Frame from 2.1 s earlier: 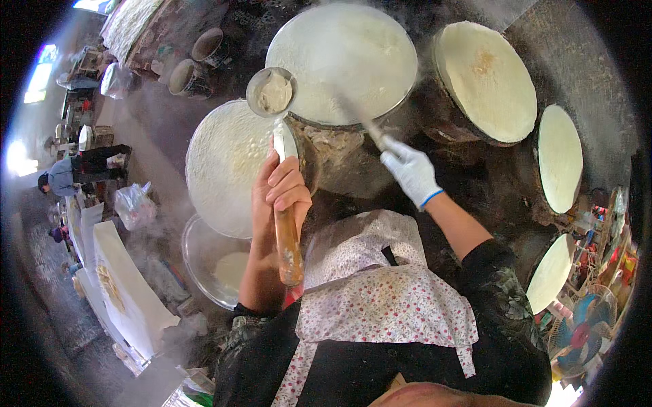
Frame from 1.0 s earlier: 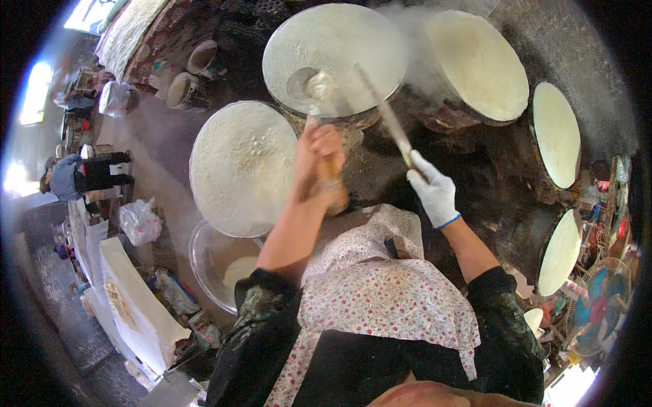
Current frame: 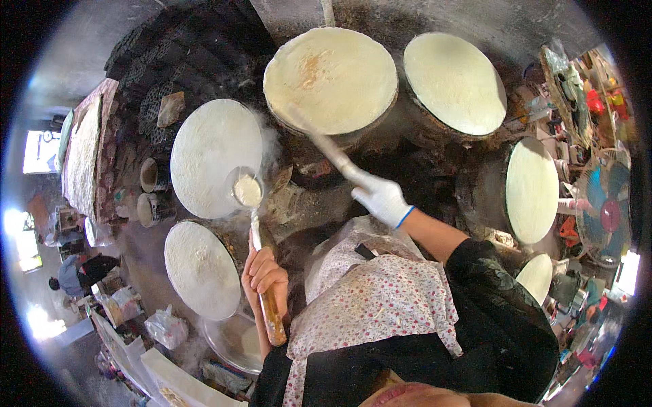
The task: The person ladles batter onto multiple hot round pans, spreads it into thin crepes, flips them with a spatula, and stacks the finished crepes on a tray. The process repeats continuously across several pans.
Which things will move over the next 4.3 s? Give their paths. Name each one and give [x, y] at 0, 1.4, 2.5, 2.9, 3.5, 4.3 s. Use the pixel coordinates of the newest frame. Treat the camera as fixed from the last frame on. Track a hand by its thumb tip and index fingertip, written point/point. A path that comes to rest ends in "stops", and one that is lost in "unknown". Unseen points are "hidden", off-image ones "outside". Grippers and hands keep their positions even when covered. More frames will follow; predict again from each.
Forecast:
metal ladle with wooden handle: [257, 238] [260, 319] [260, 365] [262, 365] [260, 368] hidden
long narrow metal spatula: [326, 146] [281, 229] [249, 295] stops
left hand: [251, 252]/[254, 226] [264, 328]/[261, 317] [263, 371]/[262, 364] stops
right hand: [354, 193]/[347, 168] [282, 219]/[283, 216] [239, 286]/[238, 285] [241, 290]/[241, 289] stops

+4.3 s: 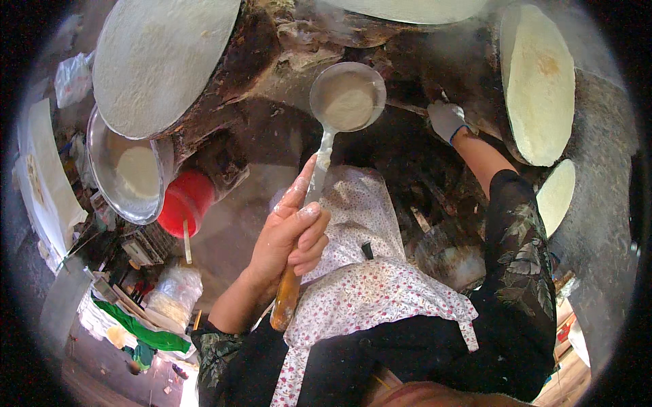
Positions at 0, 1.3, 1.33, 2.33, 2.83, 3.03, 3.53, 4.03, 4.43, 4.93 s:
metal ladle with wooden handle: hidden [317, 163] [316, 163] [317, 164] [372, 161] [460, 207] [571, 297] [513, 229] [496, 227] [503, 250]
long narrow metal spatula: [413, 108] [410, 101] [411, 101] [415, 104] [407, 129] [444, 156] [537, 224] [474, 192] [477, 183] [480, 193]
right hand: [436, 116]/[436, 111] [436, 111]/[437, 107] [437, 111]/[438, 107] [441, 113]/[442, 111] [441, 153]/[439, 150] [455, 208]/[451, 200] [512, 258]/[510, 251] [480, 209]/[481, 200] [488, 197]/[490, 193] [494, 218]/[494, 214]

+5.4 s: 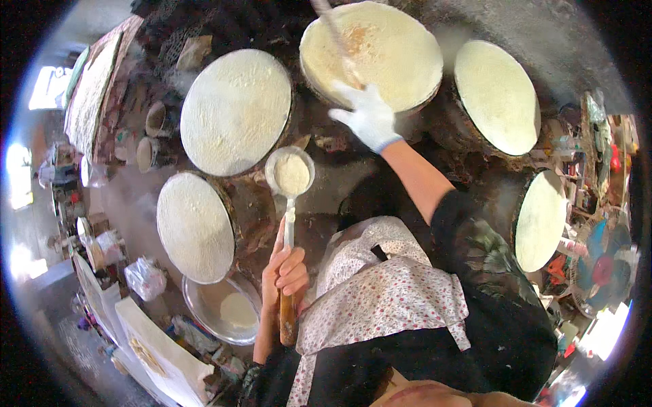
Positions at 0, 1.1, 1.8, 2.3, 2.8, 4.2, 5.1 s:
metal ladle with wooden handle: [289, 228] [382, 149] [492, 87] [501, 82] [504, 77] [508, 85] [511, 77]
long narrow metal spatula: [337, 41] [504, 72] [555, 85] [507, 23] [506, 27] [540, 48] [542, 49]
crepe with browned center: [371, 57] [520, 78] [524, 82] [511, 82] [511, 83] [521, 82] [534, 76]
left hand: [281, 242]/[286, 213] [370, 168]/[379, 137] [496, 96]/[485, 82] [507, 91]/[495, 77] [511, 87]/[497, 73] [516, 94]/[501, 79] [519, 85]/[503, 72]
right hand: [338, 112]/[347, 80] [525, 122]/[530, 123] [556, 128]/[560, 114] [529, 50]/[525, 42] [526, 51]/[522, 42] [547, 75]/[546, 71] [547, 81]/[547, 78]

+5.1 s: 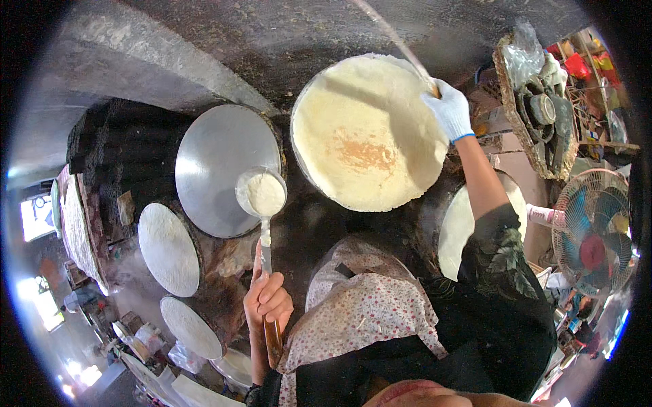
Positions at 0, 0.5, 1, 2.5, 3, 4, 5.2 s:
metal ladle with wooden handle: [266, 250] [263, 294] [298, 369] outside [251, 386] outside [206, 399]
long narrow metal spatula: [399, 45] [457, 101] outside [379, 389] [250, 394] outside [234, 388]
crepe with browned center: [370, 133] [368, 145] [477, 346] [460, 366] stops
pale round crepe: [370, 128] [369, 159] [467, 376] hidden hidden hidden hidden
left hand: [262, 273]/[262, 241] [257, 315]/[260, 287] [291, 377]/[300, 364] outside [250, 386]/[246, 382] outside [203, 397]/[206, 404]
right hand: [422, 93]/[425, 83] [441, 150]/[446, 143] [486, 406]/[485, 403] [374, 401]/[382, 398] [263, 400]/[258, 394] outside [264, 401]/[255, 393]

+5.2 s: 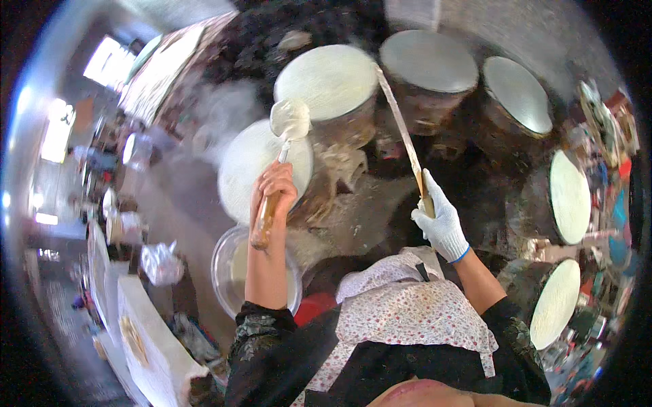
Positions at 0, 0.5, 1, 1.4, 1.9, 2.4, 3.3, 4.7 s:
metal ladle with wooden handle: [280, 163] [455, 37] [451, 46] outside [399, 17] [384, 20] [402, 30] [415, 52]
long narrow metal spatula: [404, 137] [511, 63] [483, 60] [462, 46] [451, 34] [451, 37] [429, 30] [449, 30]
left hand: [274, 161]/[265, 176] [456, 30]/[451, 30] [452, 48]/[457, 41] [427, 2]/outside [399, 19]/[404, 22] [385, 24]/[390, 26] [406, 35]/[409, 36] [423, 55]/[422, 56]
right hand: [417, 210]/[425, 172] [518, 101]/[517, 87] [482, 81]/[485, 81] [455, 61]/[460, 62] [451, 46]/[456, 48] [451, 51]/[455, 50] [449, 48]/[448, 45] [460, 39]/[454, 37]

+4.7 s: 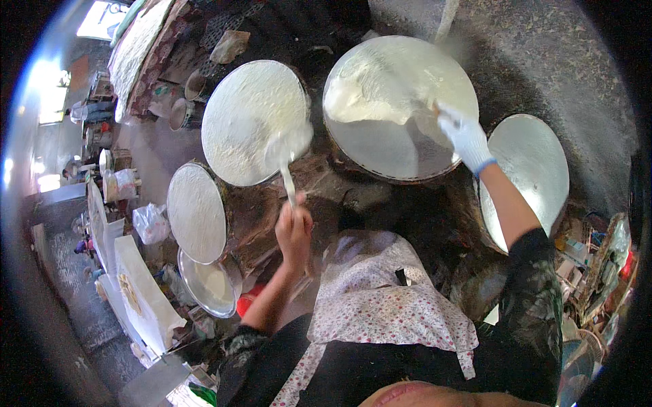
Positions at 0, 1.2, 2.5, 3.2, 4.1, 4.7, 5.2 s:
metal ladle with wooden handle: [291, 193] [167, 176] [277, 195] [332, 182] [346, 177] [297, 184] [554, 210]
long narrow metal spatula: [420, 97] [326, 128] [387, 155] [428, 148] [405, 146] [362, 178] [451, 186]
left hand: [300, 203]/[307, 193] [206, 211]/[199, 169] [285, 220]/[286, 192] [329, 210]/[336, 180] [343, 170]/[362, 164] [282, 184]/[322, 179] [562, 206]/[569, 209]
right hand: [430, 127]/[425, 111] [338, 183]/[343, 157] [395, 214]/[403, 194] [421, 200]/[431, 187] [413, 208]/[421, 191] [368, 226]/[379, 209] [453, 220]/[453, 204]

